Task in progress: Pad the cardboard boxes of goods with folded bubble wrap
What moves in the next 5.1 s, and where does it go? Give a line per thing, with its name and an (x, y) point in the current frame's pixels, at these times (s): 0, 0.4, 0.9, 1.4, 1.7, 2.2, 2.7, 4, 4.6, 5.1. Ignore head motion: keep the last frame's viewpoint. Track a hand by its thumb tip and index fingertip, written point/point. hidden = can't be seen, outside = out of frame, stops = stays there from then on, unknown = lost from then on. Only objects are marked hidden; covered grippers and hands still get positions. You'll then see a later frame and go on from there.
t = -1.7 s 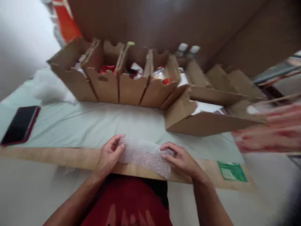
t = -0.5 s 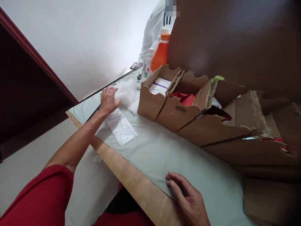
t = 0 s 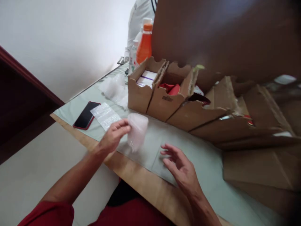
long bubble wrap strip: (137, 130) (174, 180) (182, 183) (186, 182) (190, 185) (185, 180) (184, 182) (193, 178) (187, 174) (184, 169)
left hand: (132, 127)/(134, 126) (177, 183)/(173, 171) (175, 185)/(169, 178) (152, 158)/(148, 156) (154, 155)/(152, 137) (170, 180)/(176, 164) (147, 154)/(142, 149) (174, 208)/(185, 196) (183, 218)/(192, 206) (178, 201)/(181, 189)
right hand: (164, 157)/(163, 145) (191, 189)/(193, 172) (189, 191)/(185, 179) (246, 224)/(234, 210) outside/(255, 215) (212, 212)/(210, 193) (243, 213)/(236, 211) outside/(207, 212) (203, 221)/(190, 210) (198, 213)/(191, 203)

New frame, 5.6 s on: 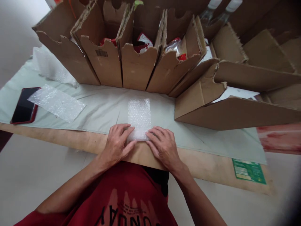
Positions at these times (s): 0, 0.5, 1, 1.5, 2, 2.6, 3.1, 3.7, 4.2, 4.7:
long bubble wrap strip: (139, 120) (140, 123) (136, 136) (146, 142) outside (284, 105) (285, 105) (258, 120) (265, 109) (201, 86)
cardboard box with white carton: (235, 102) (235, 102) (235, 102) (235, 102) (235, 102) (235, 102) (235, 102) (206, 118) (208, 105) (160, 90)
left hand: (134, 138)/(136, 129) (129, 130)/(128, 122) (137, 143)/(137, 134) (146, 144)/(142, 137) (154, 130)/(152, 129) (156, 139)/(159, 134) (171, 135)/(174, 113) (176, 143)/(168, 121) (162, 129)/(148, 99) (138, 114)/(124, 92)
right hand: (149, 139)/(145, 135) (146, 138)/(144, 130) (145, 142)/(142, 142) (152, 152)/(152, 143) outside (278, 103)/(265, 100) outside (231, 140)/(227, 135) (220, 130)/(228, 117) (188, 112)/(190, 103)

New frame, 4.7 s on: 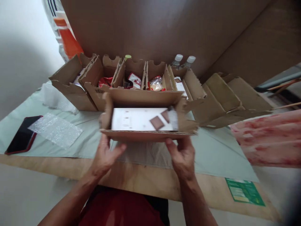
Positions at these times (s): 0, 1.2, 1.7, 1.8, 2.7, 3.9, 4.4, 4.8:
cardboard box with white carton: (146, 119) (196, 146) (220, 136) (224, 135) (205, 93) stops
cardboard box with white carton: (184, 88) (184, 88) (184, 88) (184, 88) (184, 88) (206, 154) (185, 125) (185, 118)
left hand: (128, 141)/(117, 120) (170, 212)/(173, 169) (201, 211)/(212, 182) (207, 212)/(219, 183) (202, 154)/(202, 137) (157, 160)/(156, 141) (157, 152)/(153, 130) (142, 157)/(145, 140)
right hand: (168, 137)/(171, 128) (222, 144)/(225, 134) unknown

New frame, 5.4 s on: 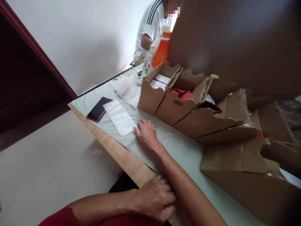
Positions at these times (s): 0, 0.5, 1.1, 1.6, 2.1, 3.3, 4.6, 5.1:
short bubble wrap strip: (119, 117) (159, 146) (178, 165) (180, 166) (182, 165) (128, 121) stops
long bubble wrap strip: hidden hidden hidden hidden hidden (129, 91) (188, 182) (183, 175)
left hand: (173, 208)/(170, 203) (166, 195)/(175, 196) (178, 199)/(185, 196) (176, 190)/(185, 195) (176, 173)/(179, 176) (125, 97)/(123, 96) (154, 165)/(158, 162) (177, 175)/(185, 169)
right hand: (135, 129)/(136, 127) (178, 160)/(181, 150) (194, 209)/(187, 195) (200, 216)/(193, 200) (194, 208)/(188, 191) unknown

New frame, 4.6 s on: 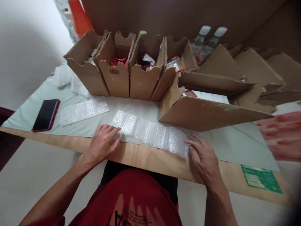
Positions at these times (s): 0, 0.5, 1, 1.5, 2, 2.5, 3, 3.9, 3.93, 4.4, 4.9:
long bubble wrap strip: (150, 133) (147, 131) (155, 135) (157, 142) (156, 136) (150, 133) (154, 138) (149, 141) (149, 142) (149, 129) (148, 127)
left hand: (119, 135)/(122, 131) (143, 133)/(148, 125) (135, 128)/(138, 120) (129, 125)/(135, 118) (125, 133)/(130, 127) (129, 137)/(133, 126) (122, 127)/(119, 128) (127, 159)/(144, 149) (128, 168)/(145, 155) (137, 148)/(139, 133) (138, 151)/(144, 144)
right hand: (191, 146)/(183, 143) (150, 138)/(146, 130) (187, 140)/(185, 134) (187, 149)/(186, 145) (192, 162)/(186, 155) (168, 149)/(166, 139) (185, 143)/(184, 144) (158, 171)/(152, 168) (159, 169)/(152, 167) (162, 164)/(158, 152) (156, 152)/(150, 148)

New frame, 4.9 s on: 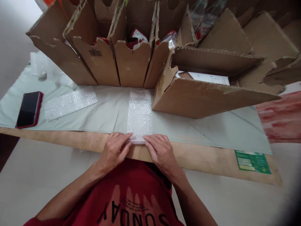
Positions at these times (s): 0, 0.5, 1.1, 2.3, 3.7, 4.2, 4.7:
long bubble wrap strip: (140, 117) (138, 116) (137, 120) (136, 128) (238, 83) (242, 87) (245, 87)
cardboard box with white carton: (208, 86) (208, 86) (208, 86) (208, 86) (208, 86) (208, 86) (203, 90)
left hand: (129, 142)/(135, 135) (131, 139)/(136, 131) (130, 138)/(133, 128) (131, 137)/(131, 127) (146, 132)/(150, 128) (145, 130)/(149, 124) unknown
right hand: (148, 142)/(142, 138) (146, 138)/(140, 134) (145, 135)/(139, 130) (141, 133)/(138, 127) (243, 87)/(239, 86) outside/(300, 70) (219, 108)/(219, 104)

